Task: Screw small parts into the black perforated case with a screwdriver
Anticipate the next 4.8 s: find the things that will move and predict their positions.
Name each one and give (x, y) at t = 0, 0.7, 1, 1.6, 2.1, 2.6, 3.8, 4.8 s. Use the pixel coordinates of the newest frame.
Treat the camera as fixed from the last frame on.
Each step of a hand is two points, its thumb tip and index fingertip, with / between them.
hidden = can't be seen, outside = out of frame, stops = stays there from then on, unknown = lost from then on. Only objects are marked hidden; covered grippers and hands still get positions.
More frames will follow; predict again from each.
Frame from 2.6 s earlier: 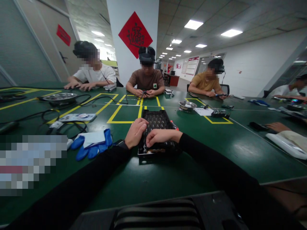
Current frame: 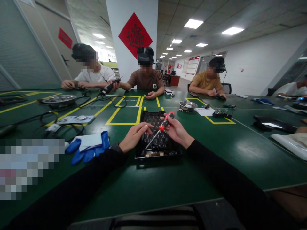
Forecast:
red and black screwdriver: (161, 128) (161, 126) (156, 127) (158, 123) (158, 124) stops
left hand: (147, 126)/(154, 128) (157, 137)/(152, 143) (157, 138)/(150, 144) (158, 139)/(153, 143) (159, 141)/(153, 145) stops
right hand: (168, 117)/(165, 115) (165, 120)/(162, 115) (160, 123)/(156, 118) (161, 123)/(155, 119) (161, 123)/(154, 122) (159, 125)/(157, 124) (161, 123)/(154, 122) (160, 124)/(157, 126)

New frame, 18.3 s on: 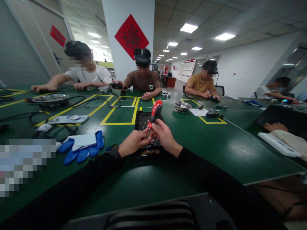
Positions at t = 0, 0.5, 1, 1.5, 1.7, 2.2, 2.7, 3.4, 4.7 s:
red and black screwdriver: (150, 125) (150, 125) (150, 125) (150, 125) (150, 125) (151, 124) (153, 124) (155, 123) (156, 122)
left hand: (153, 141)/(147, 144) (152, 144)/(147, 142) (143, 152)/(143, 149) (143, 151)/(142, 150) (143, 150)/(142, 150) (145, 146)/(146, 144) (153, 141)/(150, 143) (142, 150)/(142, 152) (144, 151)/(140, 151)
right hand: (153, 125)/(151, 125) (153, 125)/(150, 124) (152, 125)/(150, 124) (152, 125)/(150, 124) (153, 125)/(151, 124) (154, 124)/(152, 123) (155, 124)/(155, 122) stops

